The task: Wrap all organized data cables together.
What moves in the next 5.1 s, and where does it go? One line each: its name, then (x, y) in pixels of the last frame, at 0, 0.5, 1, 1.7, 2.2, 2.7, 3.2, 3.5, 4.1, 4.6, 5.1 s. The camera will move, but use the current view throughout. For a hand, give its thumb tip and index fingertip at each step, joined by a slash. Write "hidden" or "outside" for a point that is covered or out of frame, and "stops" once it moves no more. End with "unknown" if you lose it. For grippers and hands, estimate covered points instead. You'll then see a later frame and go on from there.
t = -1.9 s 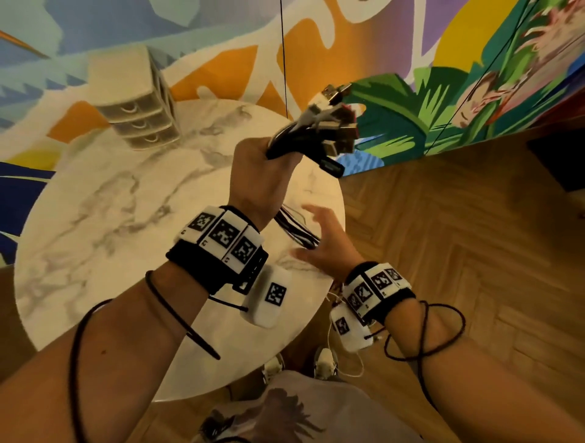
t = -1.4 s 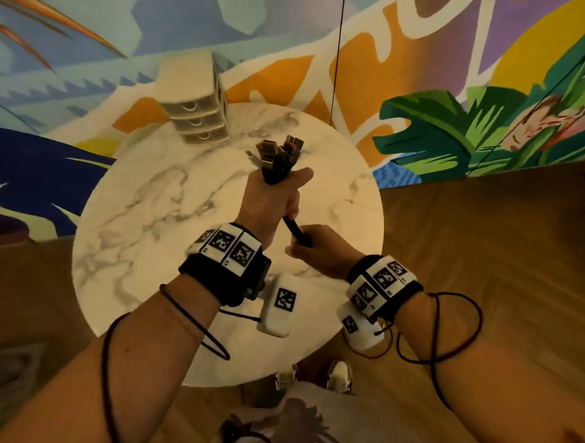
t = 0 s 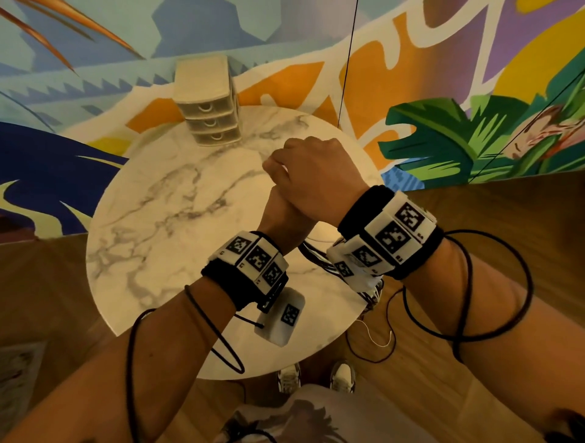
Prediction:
bundle of black and white data cables: (314, 253) (307, 249) (314, 254) (311, 247) (300, 194) (271, 126) (283, 189) (296, 202) (314, 209) (339, 196) (319, 199)
right hand: (264, 157)/(275, 164) (286, 159)/(274, 162) (265, 144)/(268, 172) (290, 149)/(277, 167) (288, 208)/(304, 227) unknown

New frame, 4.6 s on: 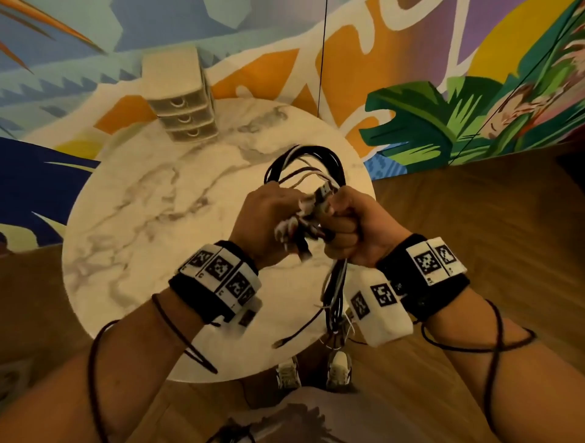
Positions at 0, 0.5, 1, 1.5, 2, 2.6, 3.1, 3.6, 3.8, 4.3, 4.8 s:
bundle of black and white data cables: (320, 187) (301, 191) (305, 151) (277, 191) (283, 200) (320, 192) (337, 200) (362, 206) (337, 202) (310, 187) (330, 200)
left hand: (314, 213)/(311, 228) (301, 178)/(300, 182) (287, 165)/(286, 183) (246, 115)/(230, 126) (253, 101)/(254, 116) (319, 77)/(320, 87) (358, 82)/(379, 64) (366, 96)/(373, 122) (341, 105)/(338, 134) (281, 107)/(273, 136) (339, 260)/(326, 258)
right hand: (325, 209)/(336, 217) (295, 216)/(308, 229) (333, 153)/(345, 183) (328, 225)/(329, 216) (343, 244)/(350, 230) (422, 330)/(428, 335) (405, 314)/(415, 328) (337, 216)/(363, 182) (314, 210)/(322, 197) (321, 208)/(329, 231) (338, 186)/(356, 212)

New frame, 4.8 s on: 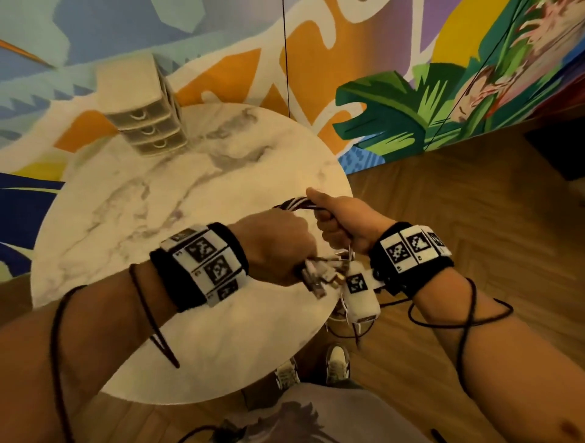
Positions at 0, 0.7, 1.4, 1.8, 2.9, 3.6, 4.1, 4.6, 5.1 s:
bundle of black and white data cables: (300, 205) (284, 197) (267, 189) (281, 183) (260, 194) (272, 212) (282, 254) (267, 213) (233, 170)
left hand: (313, 265)/(301, 264) (295, 191)/(296, 194) (281, 186)/(282, 201) (256, 155)/(249, 190) (238, 155)/(230, 188) (296, 243)/(291, 225) (279, 295)/(269, 291) (274, 239)/(265, 236) (248, 185)/(255, 188)
right hand: (308, 189)/(327, 213) (282, 239)/(304, 223) (256, 239)/(277, 233) (285, 247)/(298, 251) (265, 249)/(270, 254) (297, 236)/(319, 249) (286, 229)/(315, 242) (280, 193)/(295, 218) (248, 159)/(259, 187)

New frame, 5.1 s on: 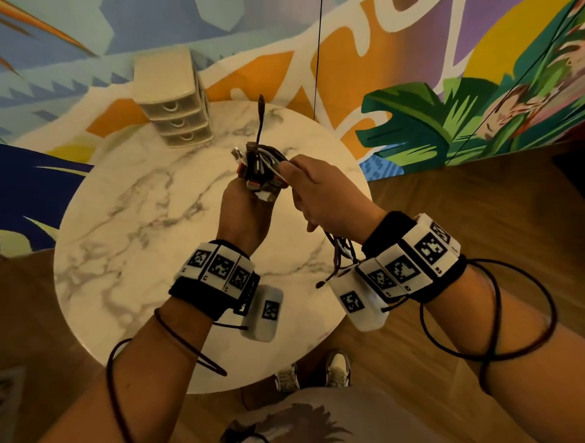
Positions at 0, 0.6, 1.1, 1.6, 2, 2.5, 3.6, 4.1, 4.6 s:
bundle of black and white data cables: (262, 169) (267, 178) (278, 168) (258, 172) (258, 171) (277, 185) (290, 215) (279, 190) (283, 182)
left hand: (275, 184)/(280, 188) (286, 166)/(289, 184) (274, 183)/(270, 189) (241, 129)/(244, 159) (232, 128)/(241, 153) (278, 147)/(267, 181) (285, 253)/(277, 243) (284, 215)/(284, 205) (285, 183)/(288, 187)
right hand: (281, 159)/(288, 188) (289, 157)/(291, 191) (303, 125)/(316, 150) (290, 216)/(299, 180) (262, 224)/(282, 232) (316, 225)/(335, 246) (294, 186)/(321, 202) (294, 179)/(305, 193) (297, 178)/(301, 194)

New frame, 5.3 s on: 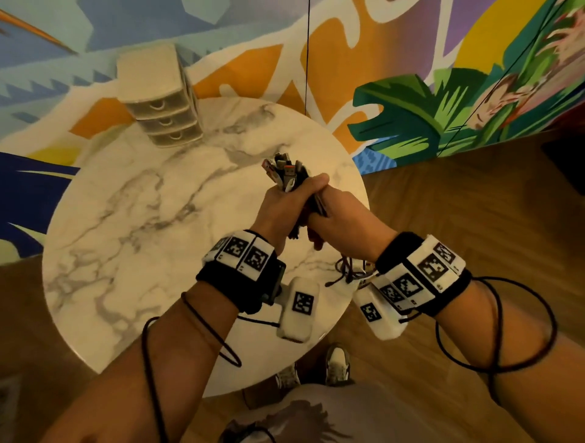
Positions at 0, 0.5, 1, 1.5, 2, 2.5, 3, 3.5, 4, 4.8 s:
bundle of black and white data cables: (294, 187) (341, 207) (367, 203) (332, 213) (310, 187) (298, 180) (285, 176) (273, 172) (273, 172) (267, 178)
left hand: (328, 173)/(319, 194) (354, 204)/(350, 213) (384, 193)/(378, 209) (357, 240)/(363, 235) (327, 193)/(326, 207) (323, 183)/(323, 198) (304, 168)/(307, 163) (282, 170)/(284, 183) (285, 175)/(289, 182) (272, 180)/(278, 176)
right hand: (307, 213)/(302, 219) (338, 293)/(349, 301) (376, 281)/(387, 290) (360, 231)/(373, 236) (330, 174)/(324, 192) (316, 176)/(310, 187) (300, 182)/(293, 182) (287, 218)/(293, 193) (293, 200)/(290, 196) (279, 211)/(284, 170)

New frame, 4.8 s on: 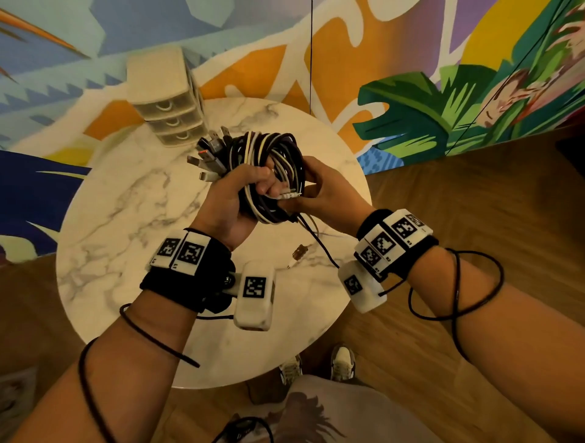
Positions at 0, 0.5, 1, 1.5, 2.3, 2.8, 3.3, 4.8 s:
bundle of black and white data cables: (265, 172) (260, 172) (267, 178) (300, 226) (262, 188) (260, 177) (306, 206) (268, 178)
left hand: (269, 173)/(274, 169) (257, 168)/(262, 165) (268, 180)/(271, 181) (300, 249)/(294, 243) (284, 198)/(279, 216) (264, 172)/(262, 177) (314, 238)/(314, 228) (268, 169)/(265, 172)
right hand: (277, 205)/(283, 164) (281, 196)/(287, 154) (286, 246)/(302, 257) (311, 211)/(312, 210) (287, 172)/(297, 193) (257, 244)/(276, 262) (320, 226)/(321, 224) (271, 259)/(293, 272)

